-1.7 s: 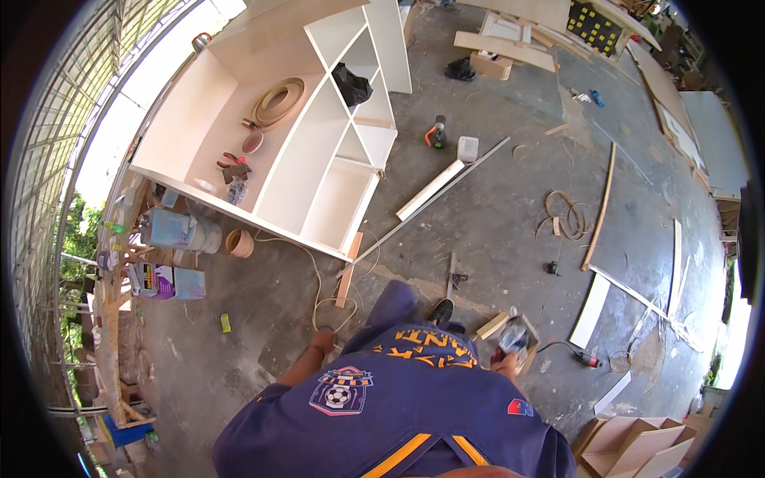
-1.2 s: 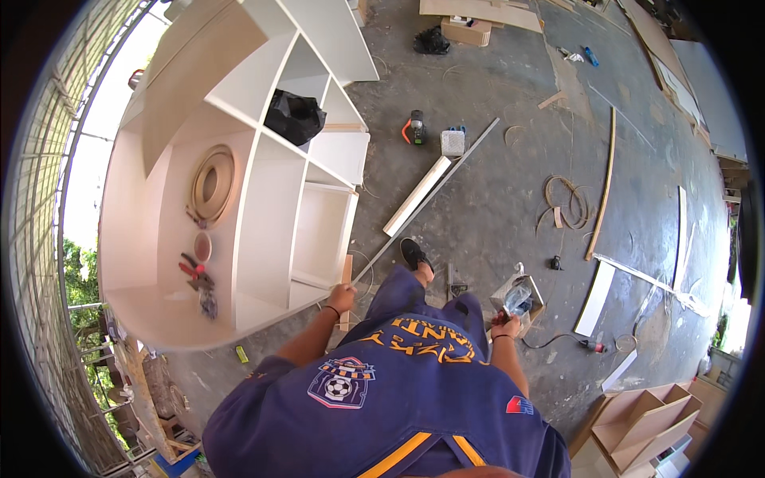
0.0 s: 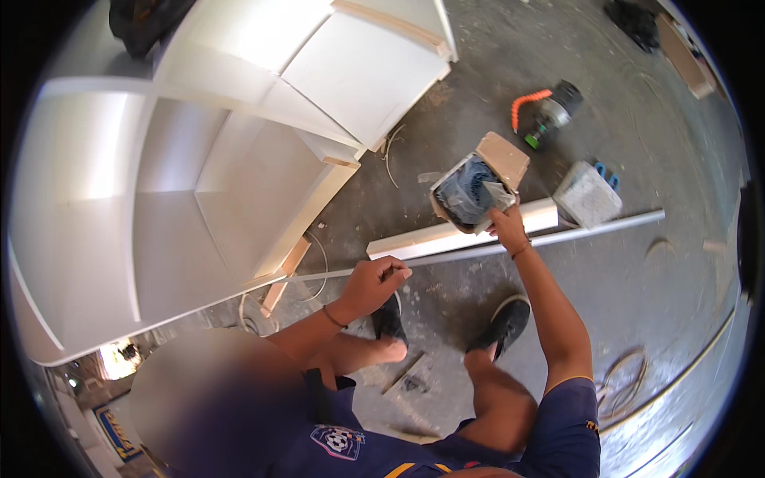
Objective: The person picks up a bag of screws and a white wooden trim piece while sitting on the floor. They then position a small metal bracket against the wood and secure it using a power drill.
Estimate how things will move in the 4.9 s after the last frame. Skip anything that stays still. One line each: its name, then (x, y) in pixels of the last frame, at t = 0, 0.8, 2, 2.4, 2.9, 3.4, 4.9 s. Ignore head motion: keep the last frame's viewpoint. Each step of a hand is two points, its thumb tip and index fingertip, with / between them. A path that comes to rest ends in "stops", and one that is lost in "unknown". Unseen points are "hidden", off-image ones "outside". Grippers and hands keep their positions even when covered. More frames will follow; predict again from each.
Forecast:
open cardboard box with bag of screws: (473, 191) (437, 178) stops
white wooden trim piece: (464, 233) (463, 235) (599, 332) (599, 332) (599, 332) (599, 332) (590, 303)
white patterned cardboard box: (587, 196) (587, 196) (587, 196) (583, 196) (550, 198) (560, 203) (552, 215)
small metal bracket: hidden hidden hidden hidden (408, 186) (414, 196) (438, 205)
left hand: (408, 273)/(405, 271) (370, 239)/(374, 239) (435, 203)/(433, 189) (431, 206)/(427, 194) (415, 175)/(425, 177) (420, 188)/(430, 184) (446, 197)/(455, 194)
right hand: (494, 210)/(502, 194) (463, 246)/(450, 219) (614, 283)/(619, 270) (581, 197)/(591, 175) (538, 229)/(538, 220) (560, 147)/(562, 148) (581, 314)/(584, 287)

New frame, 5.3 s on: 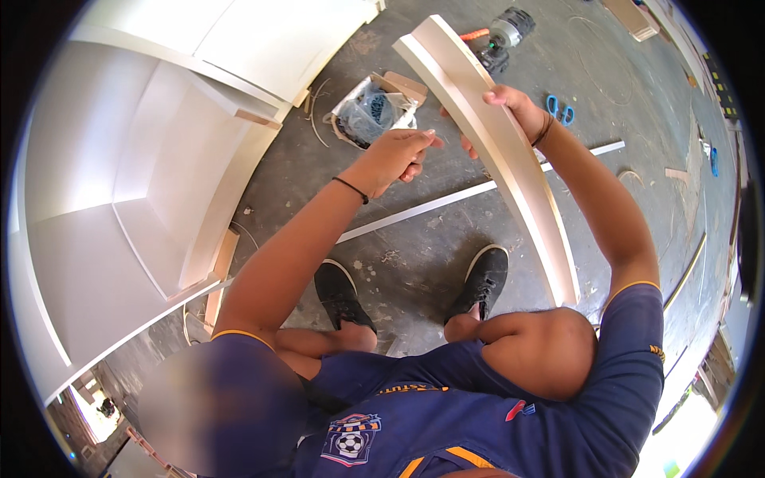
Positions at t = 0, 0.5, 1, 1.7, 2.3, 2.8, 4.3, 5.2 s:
white wooden trim piece: (508, 155) (447, 129) (402, 105) (350, 84) (343, 81) (361, 143) (396, 185) (407, 198)
left hand: (434, 137)/(440, 153) (375, 120)/(388, 155) (306, 118)/(322, 133) (269, 111)/(290, 126) (273, 112)/(277, 129) (356, 202)/(359, 214) (369, 190)/(371, 189) (420, 183)/(425, 185)
right hand: (489, 107)/(457, 125) (401, 120)/(404, 125) (453, 119)/(453, 98) (440, 72)/(461, 62) (450, 56)/(450, 35) (439, 122)/(435, 107) (428, 185)/(422, 177) (451, 191)/(441, 173)

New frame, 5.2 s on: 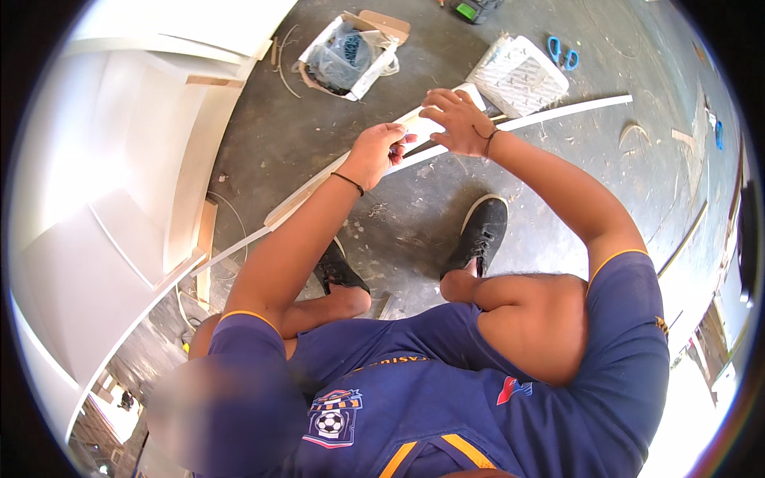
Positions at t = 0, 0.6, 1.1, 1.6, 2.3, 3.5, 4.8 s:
white wooden trim piece: (388, 146) (374, 151) (374, 151) (374, 150) (369, 153) (374, 145) (384, 145)
small metal bracket: hidden (455, 135) (468, 149) (462, 127) (457, 123) (463, 110) (462, 113)
small metal bracket: hidden (462, 130) (483, 143) (459, 113) hidden hidden hidden
left hand: (402, 128)/(408, 130) (446, 135)/(446, 134) (454, 149)/(452, 147) (445, 122)/(443, 119) (425, 118)/(423, 108) (419, 112)/(409, 111) (422, 111)/(409, 110)
right hand: (438, 136)/(425, 116) (456, 142)/(455, 136) (469, 153)/(472, 152) (463, 129)/(460, 133) (454, 124)/(453, 130) (463, 114)/(463, 112) (459, 122)/(459, 113)

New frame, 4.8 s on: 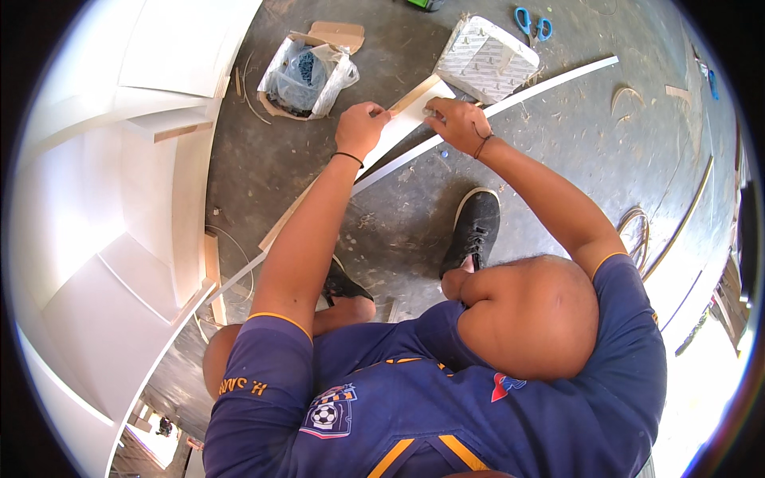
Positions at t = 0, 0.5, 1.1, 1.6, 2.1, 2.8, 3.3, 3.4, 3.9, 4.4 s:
cordless power drill: (426, 5) (426, 5) (426, 5) (426, 5) (426, 5) (426, 5) outside outside outside (589, 144)
small metal bracket: (428, 112) (442, 150) stops
left hand: (392, 114)/(381, 115) (388, 116)/(376, 119) (390, 127)/(374, 132) (393, 132)/(382, 135) (367, 115)/(372, 116) (349, 111)/(351, 108) (299, 76)/(299, 72) (309, 77)/(307, 74) (318, 67)/(315, 60) (309, 67)/(306, 63)
right hand: (431, 119)/(430, 109) (449, 112)/(443, 90) (448, 121)/(445, 96) (456, 128)/(451, 101) (462, 116)/(462, 102) outside outside outside outside (575, 142)/(578, 130)

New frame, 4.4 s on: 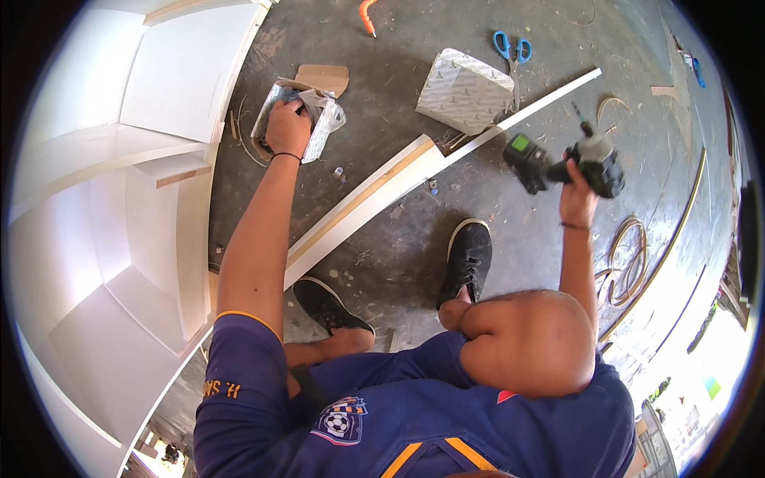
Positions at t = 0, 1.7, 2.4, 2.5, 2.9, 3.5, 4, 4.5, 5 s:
white wooden trim piece: (356, 203) (356, 203) (356, 203) (356, 203) (356, 203) (339, 214) (333, 213) stops
cordless power drill: (571, 165) (523, 197) (537, 202) (537, 202) (533, 200) stops
small metal bracket: (433, 186) (433, 186) (433, 186) (433, 186) (433, 186) (433, 186) (428, 185) (400, 168) (402, 167)
left hand: (299, 110)/(296, 105) (410, 126)/(410, 125) (486, 166)/(491, 164) (487, 167)/(492, 164) (491, 175)/(496, 164) (402, 185)/(391, 148) (406, 180)/(390, 144) stops
right hand: (559, 163)/(562, 151) (510, 209)/(517, 189) (521, 217)/(531, 195) (519, 216)/(528, 194) (512, 211)/(519, 190) (457, 218)/(457, 209) (435, 184)/(433, 178) (417, 168)/(412, 165) (416, 167)/(413, 163)

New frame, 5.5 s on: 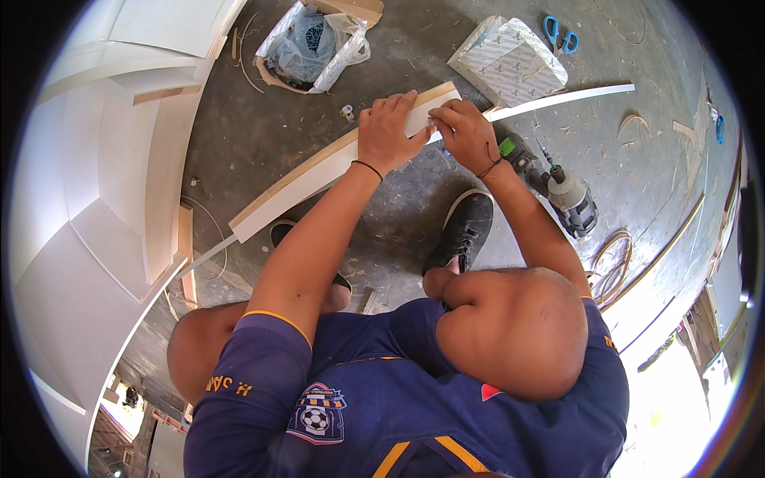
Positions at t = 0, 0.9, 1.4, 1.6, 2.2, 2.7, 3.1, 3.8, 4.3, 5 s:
left hand: (429, 129)/(414, 93) (421, 121)/(414, 93) (422, 120)/(414, 95) (424, 129)/(421, 102) (415, 134)/(424, 110) (413, 138)/(431, 121) stops

